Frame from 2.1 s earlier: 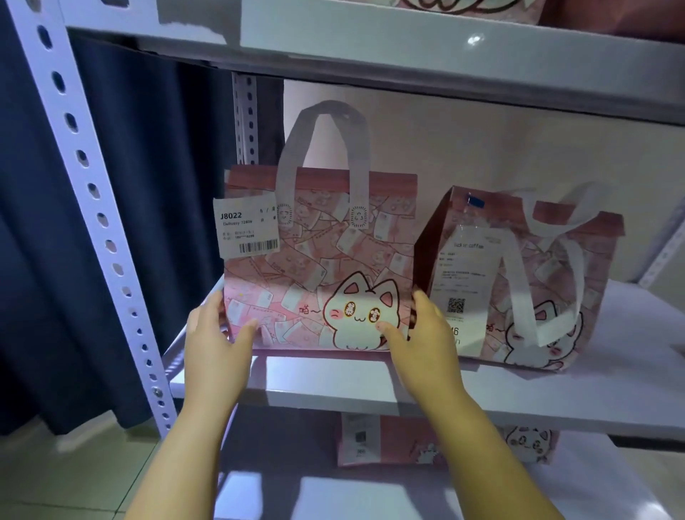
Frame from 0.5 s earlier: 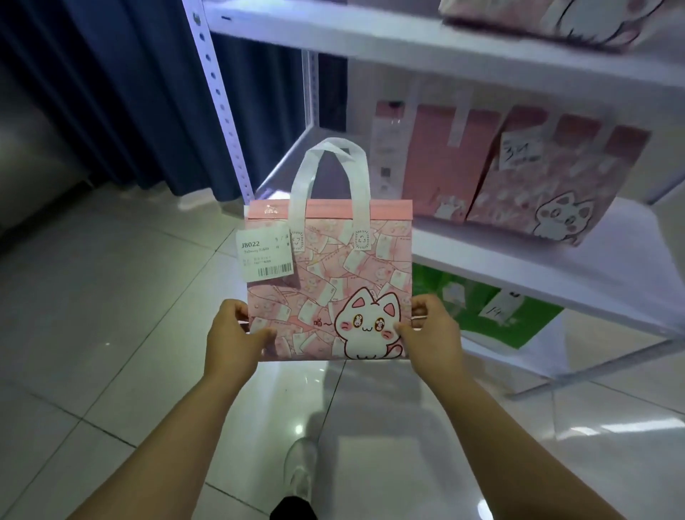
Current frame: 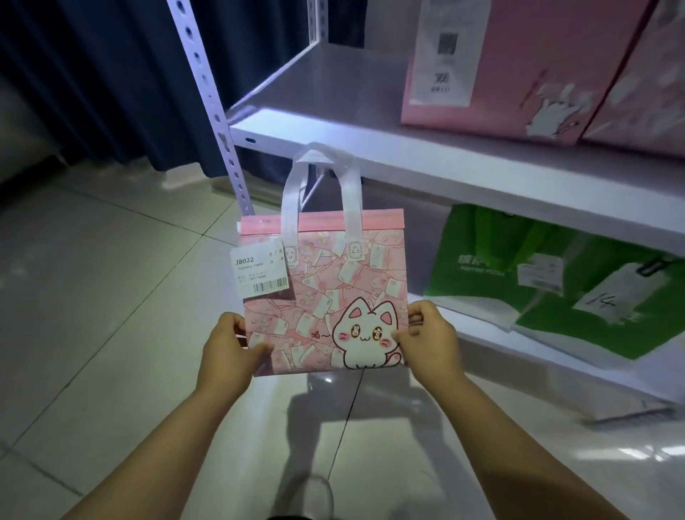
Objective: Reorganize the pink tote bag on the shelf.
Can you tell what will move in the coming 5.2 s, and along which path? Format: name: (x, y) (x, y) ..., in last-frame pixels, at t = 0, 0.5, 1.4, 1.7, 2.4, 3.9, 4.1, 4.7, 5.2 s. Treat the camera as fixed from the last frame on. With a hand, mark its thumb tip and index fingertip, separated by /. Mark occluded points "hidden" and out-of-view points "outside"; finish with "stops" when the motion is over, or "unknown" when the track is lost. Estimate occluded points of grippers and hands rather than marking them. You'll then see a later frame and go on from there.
pink patterned cat tote bag with J8022 label: (324, 293) (342, 262) (358, 228) stops
left hand: (268, 345)/(248, 334) (301, 289)/(292, 282) (315, 260)/(308, 245) (321, 269)/(310, 254) (391, 219)/(374, 191) unknown
right hand: (392, 332)/(400, 319) (391, 293)/(396, 285) (396, 268)/(405, 269) (399, 271)/(408, 256) (488, 223)/(490, 205) unknown

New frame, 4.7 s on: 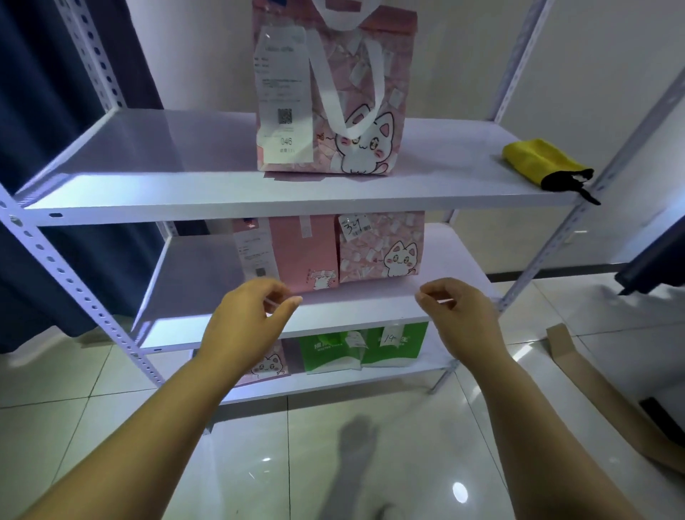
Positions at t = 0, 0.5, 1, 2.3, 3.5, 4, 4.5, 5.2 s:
pink patterned cat tote bag with 39 label: (381, 242) (381, 242) (381, 242) (420, 297) (179, 135) (142, 109) (170, 102) (151, 94)
left hand: (300, 297)/(292, 296) (382, 302)/(377, 299) (372, 284)/(353, 259) (374, 328)/(374, 322) (53, 235)/(50, 211) (35, 160)/(33, 139) (78, 142)/(54, 110) (137, 129)/(119, 107)
right hand: (418, 291)/(418, 291) (442, 291)/(442, 291) (417, 257)/(429, 249) (475, 323)/(469, 322) (292, 188)/(297, 182) (225, 140)/(230, 124) (224, 142)/(223, 121) (265, 133)/(263, 129)

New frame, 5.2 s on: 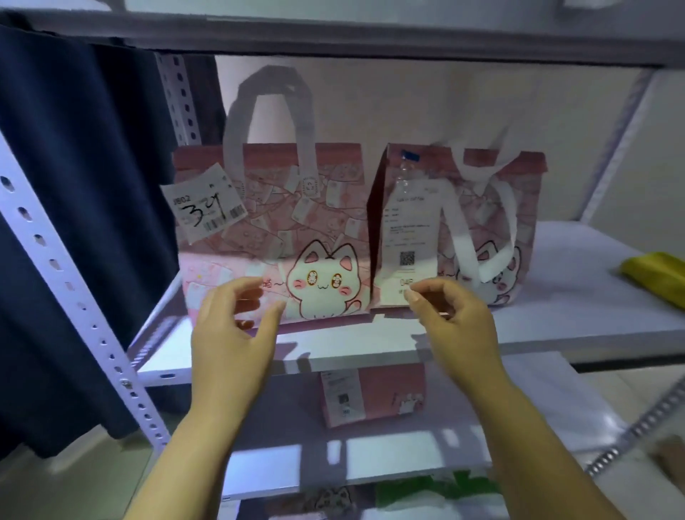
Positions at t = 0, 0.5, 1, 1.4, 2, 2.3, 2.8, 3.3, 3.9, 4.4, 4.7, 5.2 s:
pink patterned cat tote bag with 39 label: (274, 234) (274, 234) (274, 234) (274, 234) (274, 234) (274, 234) (274, 234) (277, 235) (381, 236) (454, 230) (459, 225) (469, 224)
pink patterned cat tote bag with 046 receipt: (458, 227) (458, 227) (462, 227) (544, 225) (587, 223) (597, 225) stops
left hand: (280, 300)/(267, 282) (400, 259)/(381, 231) (412, 253)/(395, 241) (497, 253)/(494, 227) (548, 254)/(539, 233) (543, 256)/(541, 242) (361, 289)/(366, 280) (221, 308)/(188, 276) (323, 307)/(308, 272) (402, 301)/(385, 264) (401, 301)/(375, 270) (438, 389)/(418, 370)
right hand: (409, 294)/(409, 292) (543, 255)/(556, 239) (537, 254)/(526, 250) (628, 242)/(623, 232) outside (667, 246)/(672, 240) (468, 278)/(470, 282) (350, 291)/(351, 267) (439, 296)/(448, 268) (513, 289)/(519, 272) (538, 287)/(543, 269) (543, 368)/(537, 359)

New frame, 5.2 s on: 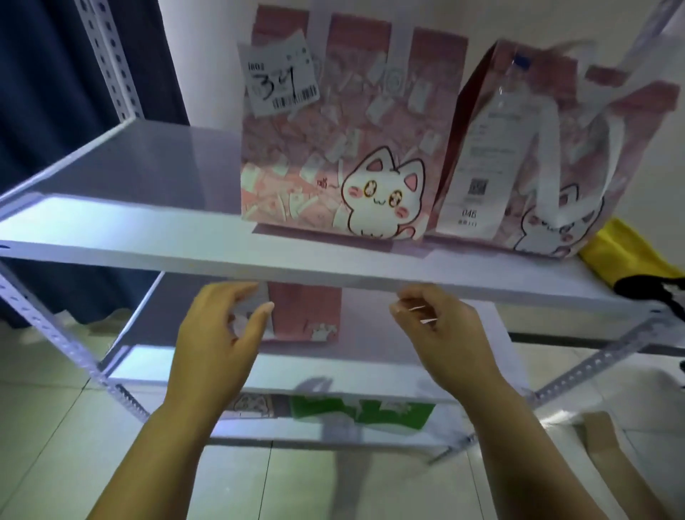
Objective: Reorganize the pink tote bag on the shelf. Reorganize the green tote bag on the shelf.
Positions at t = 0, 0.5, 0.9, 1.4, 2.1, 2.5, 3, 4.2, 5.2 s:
green pizza tote bag with 14 label: (394, 415) (394, 415) (394, 415) (394, 415) (394, 415) (405, 414) (427, 444) outside outside
left hand: (267, 304)/(258, 283) (278, 436)/(278, 423) (332, 474)/(330, 467) (391, 492)/(387, 485) (382, 434)/(368, 409) (384, 427)/(365, 403) (388, 440)/(388, 435) outside outside
right hand: (396, 305)/(395, 295) (377, 445)/(380, 440) (421, 475)/(425, 471) (457, 478)/(457, 475) (423, 426)/(431, 413) (428, 421)/(425, 422) (451, 457)/(447, 457) outside (264, 375)/(246, 410)

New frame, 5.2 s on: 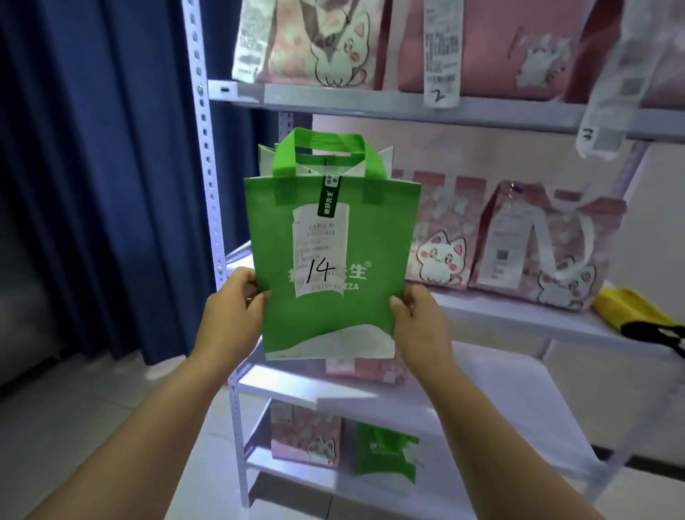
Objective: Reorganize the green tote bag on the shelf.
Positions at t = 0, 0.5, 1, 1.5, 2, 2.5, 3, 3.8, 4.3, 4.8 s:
green pizza tote bag with 14 label: (330, 268) (313, 215) (311, 212) (315, 207) (314, 207) (314, 207) (314, 207) hidden hidden hidden
plain pink tote bag with 366 receipt: (365, 370) (365, 370) (365, 370) (365, 370) (365, 370) (365, 370) (365, 370) (365, 370) (370, 336) (346, 335)
left hand: (265, 290)/(272, 283) (261, 230)/(265, 225) (275, 220)/(271, 209) (281, 221)/(273, 211) (273, 224)/(269, 212) (302, 285)/(299, 276) (319, 364)/(317, 360) (330, 379)/(327, 370) (330, 375)/(328, 358) (308, 371)/(307, 360)
right hand: (393, 294)/(389, 300) (357, 237)/(358, 244) (342, 241)/(341, 229) (345, 236)/(347, 229) (351, 228)/(351, 224) (365, 293)/(364, 294) (394, 367)/(394, 369) (394, 388)/(399, 386) (379, 385)/(393, 369) (361, 381)/(369, 370)

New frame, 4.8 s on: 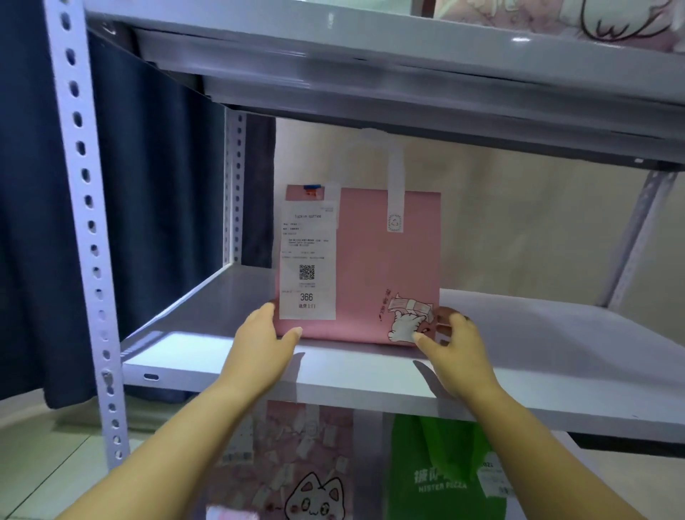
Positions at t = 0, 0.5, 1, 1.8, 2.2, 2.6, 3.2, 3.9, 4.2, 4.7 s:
pink patterned cat tote bag with J8022 label: (287, 466) (287, 466) (287, 466) (287, 466) (287, 466) (286, 464) outside outside (499, 387) (553, 323)
plain pink tote bag with 366 receipt: (360, 265) (303, 264) stops
left hand: (297, 324)/(292, 305) (228, 322)/(229, 302) (211, 333)/(211, 308) (232, 517)/(228, 501) (238, 515)/(216, 482) (226, 516)/(214, 496) outside outside (268, 485)/(280, 506) (438, 354)/(434, 350)
right hand: (412, 332)/(421, 312) (362, 326)/(369, 306) (360, 332)/(377, 305) (338, 502)/(338, 483) (337, 504)/(360, 502) (332, 516)/(349, 518) outside outside (582, 436)/(599, 432) (634, 354)/(643, 342)

